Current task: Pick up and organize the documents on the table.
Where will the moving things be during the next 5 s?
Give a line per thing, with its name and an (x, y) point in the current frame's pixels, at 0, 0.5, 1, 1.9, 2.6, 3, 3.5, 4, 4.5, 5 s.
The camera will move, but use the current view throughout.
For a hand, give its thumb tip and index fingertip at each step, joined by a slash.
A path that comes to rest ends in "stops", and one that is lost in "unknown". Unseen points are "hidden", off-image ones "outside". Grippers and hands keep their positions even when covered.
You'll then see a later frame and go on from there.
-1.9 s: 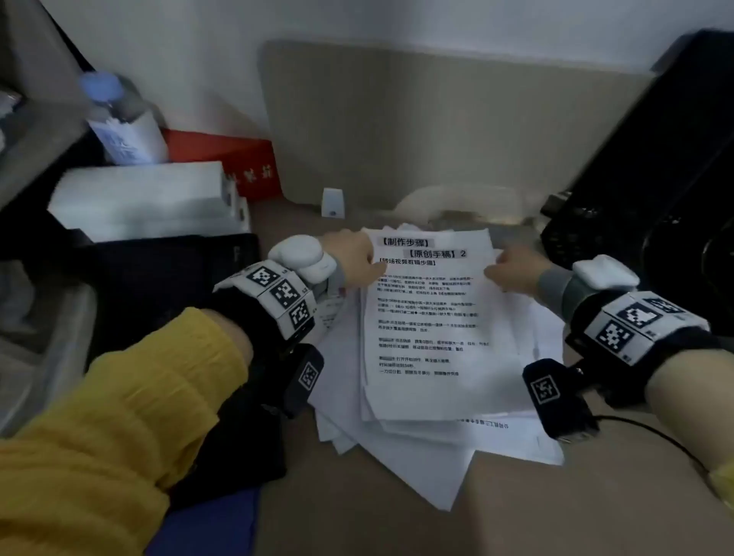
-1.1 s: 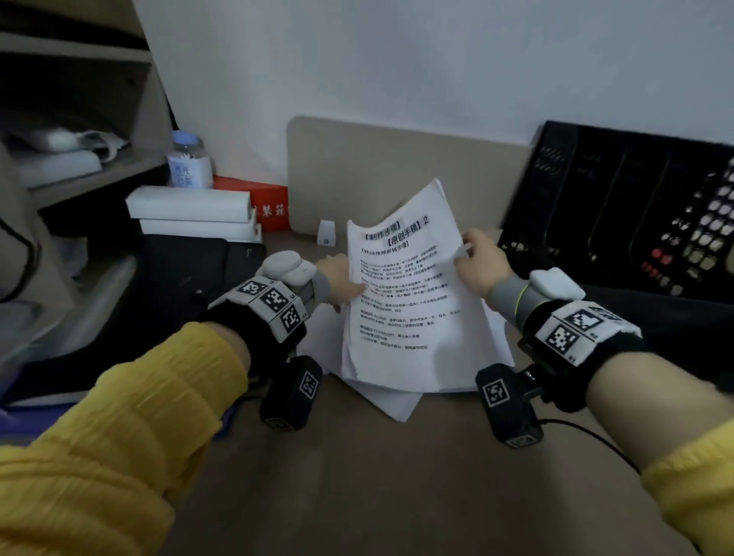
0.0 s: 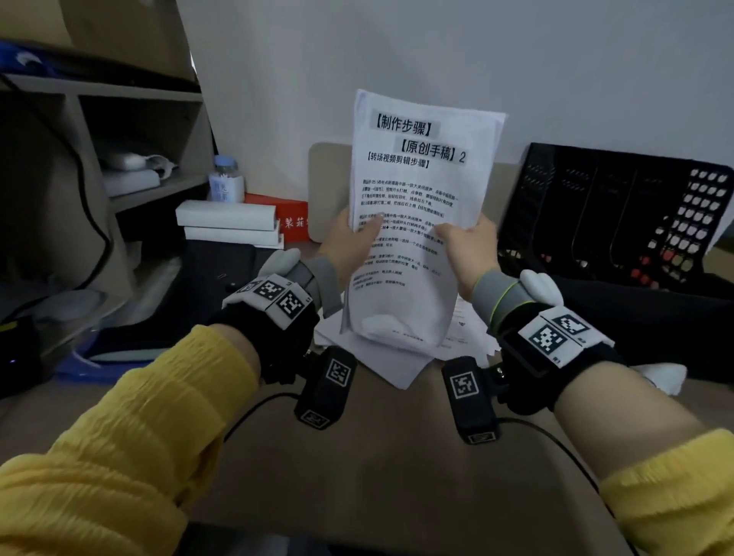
printed document with bold headings: (413, 220) (407, 218) (405, 221) (370, 242) (368, 243) (374, 257) (375, 257) (352, 240) (346, 234) (342, 232)
exam paper with small pictures: (459, 330) (459, 330) (459, 330) (459, 330) (459, 330) (428, 317) (422, 318) (397, 316) (393, 314) (395, 304)
left hand: (385, 215)/(380, 214) (386, 218)/(384, 211) (385, 256)/(385, 249) (349, 259)/(346, 260) (342, 280)/(341, 280) (345, 290)/(344, 292) (345, 291)/(344, 292) (330, 274)/(331, 273) (329, 272)/(328, 274) (327, 269)/(325, 270)
right hand: (438, 229)/(439, 209) (423, 227)/(423, 212) (410, 261)/(408, 255) (421, 274)/(413, 264) (472, 294)/(472, 287) (460, 326)/(468, 332) (445, 325)/(445, 338) (415, 350)/(434, 298) (377, 378)/(380, 314) (381, 342)/(374, 320)

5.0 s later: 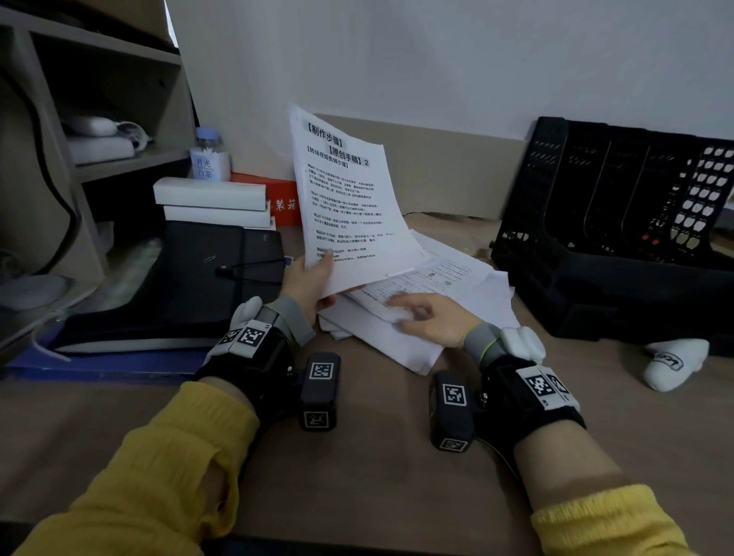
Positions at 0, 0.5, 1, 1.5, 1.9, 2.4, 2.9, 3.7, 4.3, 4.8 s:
printed document with bold headings: (349, 206) (350, 207) (334, 178) (353, 200) (365, 170) (358, 172) (356, 163) (322, 207) (340, 195) hidden
exam paper with small pictures: (415, 281) (420, 276) (425, 260) (449, 229) (380, 251) (377, 261) (391, 271) (406, 224) (403, 233) (404, 235)
left hand: (332, 247)/(330, 249) (332, 248)/(332, 249) (327, 232)/(327, 232) (329, 241)/(335, 243) (342, 250)/(352, 253) (346, 254)/(344, 249) (330, 236)/(332, 243) (325, 245)/(332, 248) (338, 235)/(351, 252) (361, 267)/(366, 264)
right hand: (394, 327)/(384, 304) (414, 321)/(395, 299) (453, 275)/(455, 292) (478, 240)/(472, 265) (379, 237)/(358, 242) (381, 243)/(373, 246) (441, 287)/(462, 277) (473, 267)/(465, 275) (470, 275)/(464, 280) (466, 266)/(458, 264)

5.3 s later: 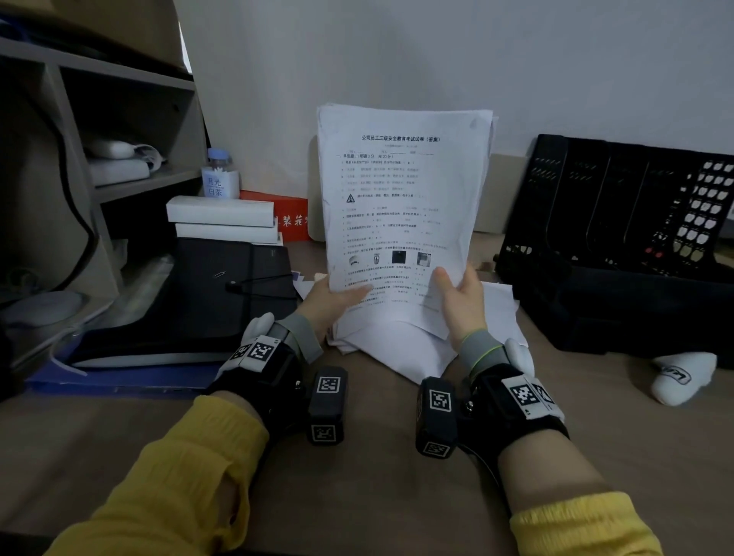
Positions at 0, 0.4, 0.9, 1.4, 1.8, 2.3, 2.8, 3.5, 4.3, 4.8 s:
exam paper with small pictures: (401, 212) (370, 219) (365, 242) (367, 244) (367, 243) (348, 232) (363, 245) (364, 243) (357, 223) (337, 211)
mostly blank termination form: (407, 342) (407, 342) (407, 342) (420, 321) (417, 317) (421, 313) (415, 298) (410, 287) (442, 227) (413, 237)
left hand: (370, 288)/(368, 274) (356, 275)/(352, 268) (344, 282)/(340, 279) (344, 285)/(341, 282) (345, 284)/(342, 282) (335, 276)/(332, 274) (344, 284)/(340, 283) (344, 287)/(341, 286) (345, 274)/(341, 270) (359, 268)/(360, 262)
right hand: (438, 269)/(441, 255) (457, 269)/(456, 269) (483, 305)/(490, 289) (479, 305)/(481, 304) (457, 293)/(455, 294) (470, 311)/(467, 309) (444, 275)/(427, 280) (449, 263)/(423, 274) (462, 254)/(450, 247) (391, 288)/(380, 272)

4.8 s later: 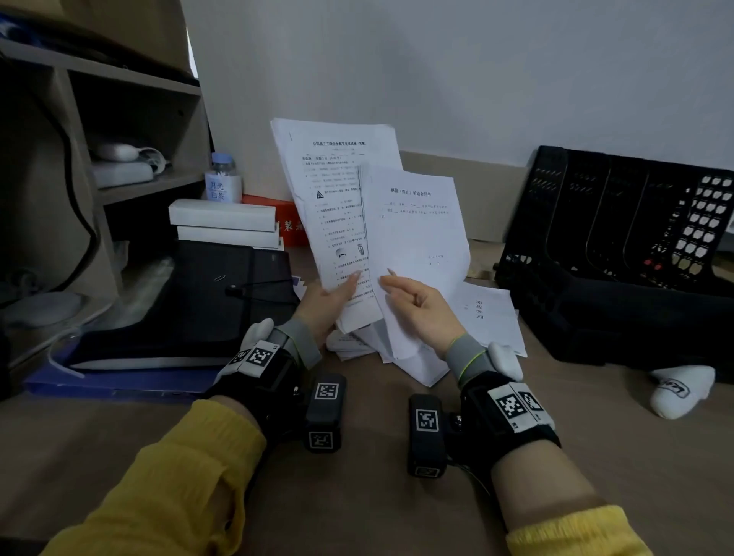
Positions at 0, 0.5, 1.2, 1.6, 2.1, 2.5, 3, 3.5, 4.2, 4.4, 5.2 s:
exam paper with small pictures: (338, 218) (365, 245) (374, 258) (375, 255) (351, 249) (356, 294) hidden hidden hidden hidden hidden
mostly blank termination form: (415, 246) (450, 279) (474, 283) (475, 238) (455, 208) (382, 231) (379, 254) (380, 252) (398, 263) (399, 256) (401, 222)
left hand: (360, 274)/(361, 269) (382, 306)/(382, 294) (375, 311)/(371, 301) (370, 307)/(364, 298) (355, 296)/(350, 287) (365, 292)/(364, 286) (368, 278)/(369, 279) (353, 274)/(351, 271) (374, 282)/(370, 275) (373, 284)/(368, 274) (366, 284)/(362, 272)
right hand: (391, 296)/(380, 279) (398, 303)/(398, 266) (381, 316)/(423, 270) (444, 289)/(458, 276) (461, 268)/(452, 255) (385, 289)/(371, 279) (367, 302)/(362, 286) (434, 296)/(448, 276) (453, 295)/(462, 288) (447, 292)/(459, 283) (422, 283)/(429, 266)

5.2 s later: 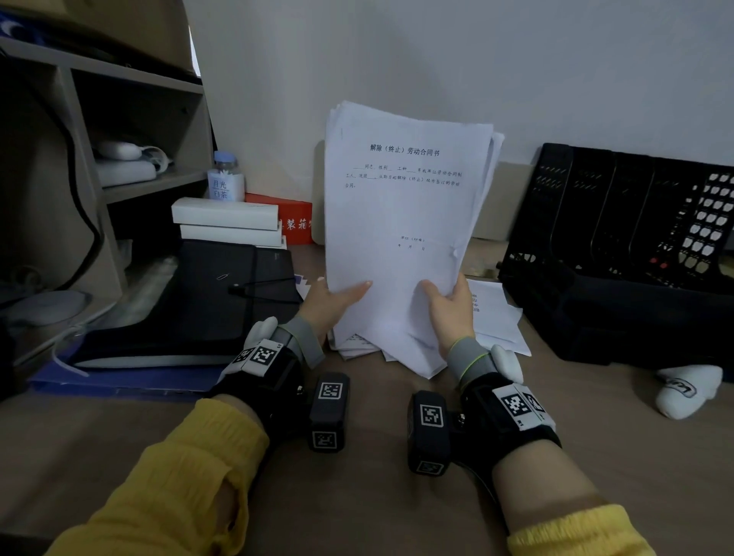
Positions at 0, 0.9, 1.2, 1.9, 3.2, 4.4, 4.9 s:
mostly blank termination form: (404, 220) (361, 236) (358, 231) (358, 236) (359, 243) stops
labor contract booklet: (487, 307) (487, 307) (452, 297) (444, 295) (457, 297) (466, 291) (464, 271)
left hand: (369, 283)/(364, 271) (344, 284)/(335, 278) (340, 279)/(333, 276) (343, 282)/(336, 278) stops
right hand: (425, 282)/(432, 265) (449, 302)/(457, 295) (455, 302)/(464, 286) (448, 295)/(439, 290) (494, 313)/(521, 320) (467, 316)/(483, 308) (496, 306)/(485, 304)

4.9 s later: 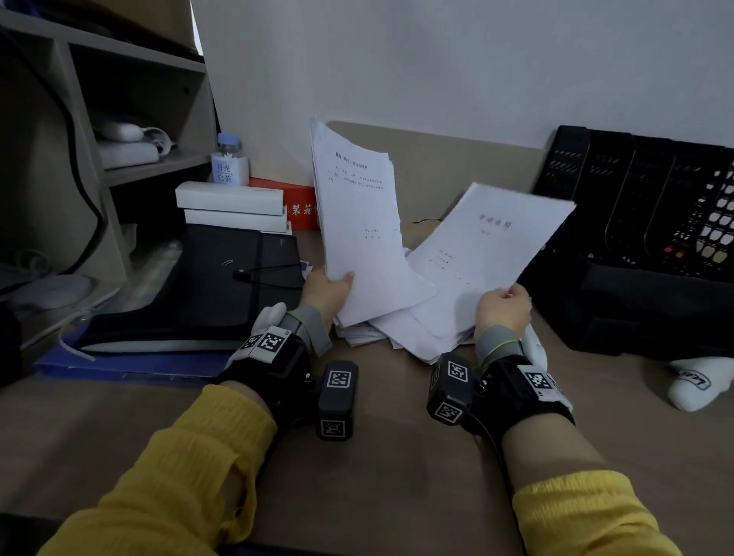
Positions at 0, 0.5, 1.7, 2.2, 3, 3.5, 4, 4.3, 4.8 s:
mostly blank termination form: (365, 229) (351, 222) hidden hidden hidden hidden hidden hidden hidden
labor contract booklet: (476, 258) (543, 214) (427, 250) (430, 221) (402, 204) (395, 206) (382, 209) (402, 192) (431, 205)
left hand: (350, 272)/(340, 266) (341, 267)/(336, 266) (356, 233)/(387, 268) (374, 260)/(372, 246) (370, 280)/(361, 270) (362, 262)/(356, 260) (362, 257)/(353, 255) (372, 260)/(367, 257) (383, 269)/(384, 259)
right hand: (506, 294)/(494, 292) (551, 286)/(539, 283) (487, 276)/(477, 273) (493, 250)/(494, 236) (434, 265)/(436, 253) (462, 261)/(457, 258) (487, 277)/(480, 270) (448, 255)/(462, 246) (464, 254)/(477, 267)

